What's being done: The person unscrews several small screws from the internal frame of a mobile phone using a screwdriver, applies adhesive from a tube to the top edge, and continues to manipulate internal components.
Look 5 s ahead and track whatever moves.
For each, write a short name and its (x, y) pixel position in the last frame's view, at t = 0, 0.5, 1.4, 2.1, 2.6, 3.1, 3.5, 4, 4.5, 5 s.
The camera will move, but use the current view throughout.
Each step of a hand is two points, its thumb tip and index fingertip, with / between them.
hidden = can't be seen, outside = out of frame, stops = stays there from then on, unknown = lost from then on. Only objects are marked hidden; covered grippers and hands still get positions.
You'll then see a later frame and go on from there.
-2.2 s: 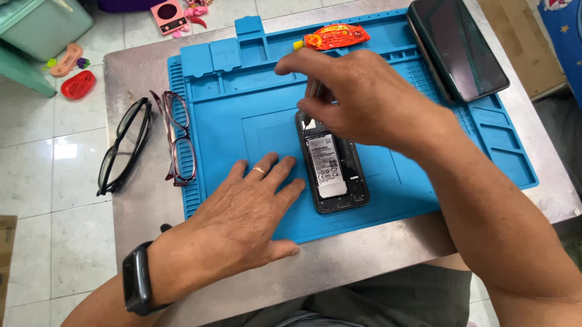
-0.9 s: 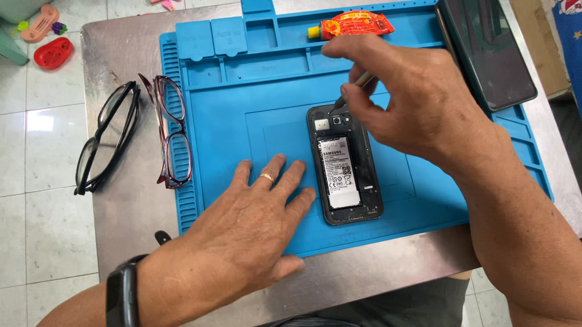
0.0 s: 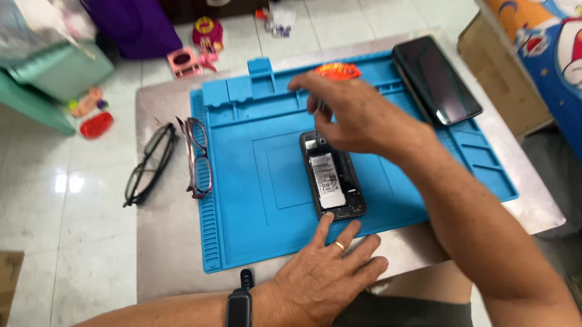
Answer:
small metal precision screwdriver: (319, 111) (319, 110) (326, 123) (325, 112) (320, 109) (323, 110) (327, 108) (325, 108) (320, 108) (322, 111)
left hand: (360, 285)/(382, 261) (368, 284)/(360, 267) (302, 219)/(287, 231) (293, 205)/(296, 206) (293, 207)/(296, 207) (293, 208)/(296, 206) (292, 207)/(296, 205) (292, 206)/(297, 205) (293, 201)/(298, 200) (297, 179)/(298, 163)
right hand: (319, 116)/(291, 89) (311, 103)/(305, 83) (313, 105)/(302, 80) (311, 97)/(314, 87) (321, 115)/(302, 90) (318, 111)/(298, 84) (311, 104)/(308, 80) (313, 107)/(301, 77) (313, 107)/(301, 81) (308, 103)/(302, 79)

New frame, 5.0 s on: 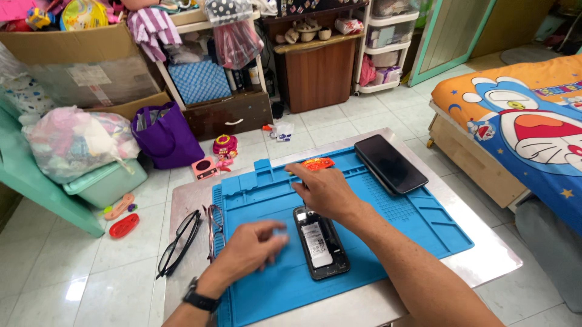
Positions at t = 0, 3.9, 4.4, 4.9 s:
small metal precision screwdriver: (305, 189) (260, 204) (263, 201) (297, 236)
left hand: (288, 240)/(290, 229) (261, 213)/(270, 209) (266, 211)/(271, 206) (307, 244)/(306, 234)

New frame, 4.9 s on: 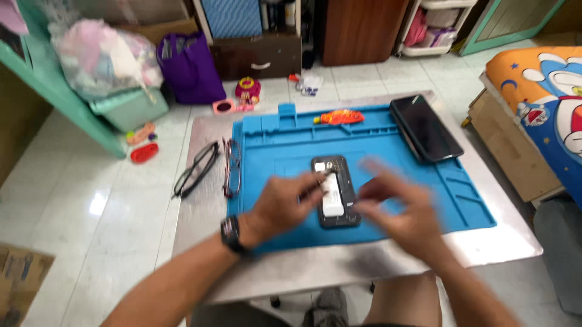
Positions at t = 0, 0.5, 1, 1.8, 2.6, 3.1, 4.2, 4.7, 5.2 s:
small metal precision screwdriver: (314, 186) (328, 167) (340, 163) (347, 164) (347, 160) (338, 151) (343, 148) (334, 162) (336, 159)
left hand: (323, 196)/(324, 186) (320, 189)/(319, 166) (304, 194)/(305, 178) (291, 186)/(289, 181) (291, 191)/(289, 184) (293, 188)/(290, 179) (290, 190)/(293, 180) (296, 193)/(293, 183) (292, 197)/(292, 182)
right hand: (371, 205)/(373, 187) (327, 153)/(333, 165) (341, 146)/(337, 141) (352, 144)/(344, 143) (348, 141)/(346, 136) (331, 149)/(319, 144) (338, 147)/(320, 120) (330, 155)/(312, 129) (330, 154)/(315, 130)

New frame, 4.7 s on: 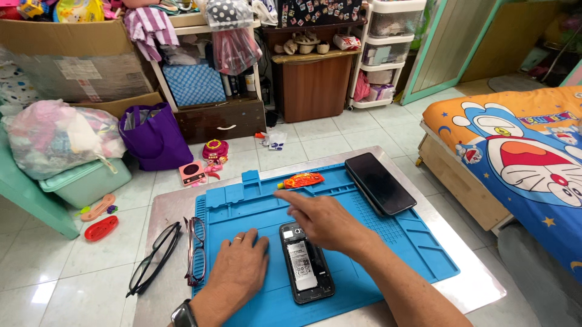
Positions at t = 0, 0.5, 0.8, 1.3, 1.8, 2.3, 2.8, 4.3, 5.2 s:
small metal precision screwdriver: (301, 221) (302, 217) (303, 215) (301, 215) (304, 214) (301, 217) (302, 219) (309, 211) (308, 211)
right hand: (296, 214)/(275, 190) (296, 213)/(278, 191) (289, 211)/(287, 196) (298, 212)/(284, 196) (297, 210)/(285, 195) (292, 218)/(277, 197) (297, 221)/(277, 199) (300, 210)/(286, 187) (305, 214)/(286, 188)

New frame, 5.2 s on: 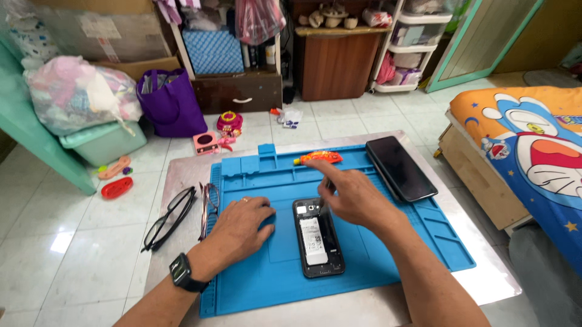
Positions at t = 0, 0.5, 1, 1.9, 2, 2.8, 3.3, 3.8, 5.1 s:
small metal precision screwdriver: (326, 186) (324, 182) (315, 193) (329, 189) (328, 188) (329, 184) (328, 185) (323, 186) (345, 175)
right hand: (323, 189)/(305, 160) (318, 183)/(302, 160) (314, 192)/(288, 173) (324, 182)/(317, 168) (327, 188)/(312, 173) (320, 184)/(315, 163) (322, 184)/(309, 159) (315, 187)/(299, 163) (336, 168)/(348, 167)

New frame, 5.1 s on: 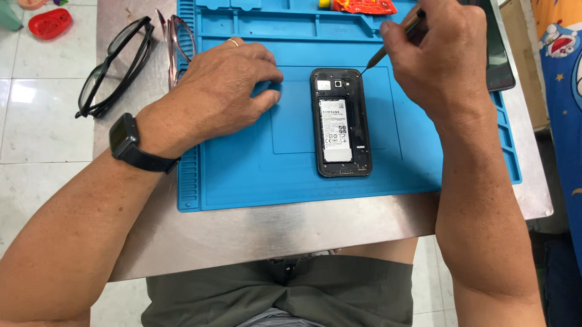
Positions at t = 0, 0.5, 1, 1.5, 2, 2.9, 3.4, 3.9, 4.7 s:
small metal precision screwdriver: (397, 35) (388, 39) (371, 46) (380, 36) (376, 41) (372, 46) (371, 46) (378, 40) (377, 39)
right hand: (386, 22)/(409, 21) (380, 32)/outside (366, 56)/outside (376, 32)/outside (362, 36)/outside (365, 55)/outside (366, 46)/outside (368, 35)/outside (369, 35)/outside

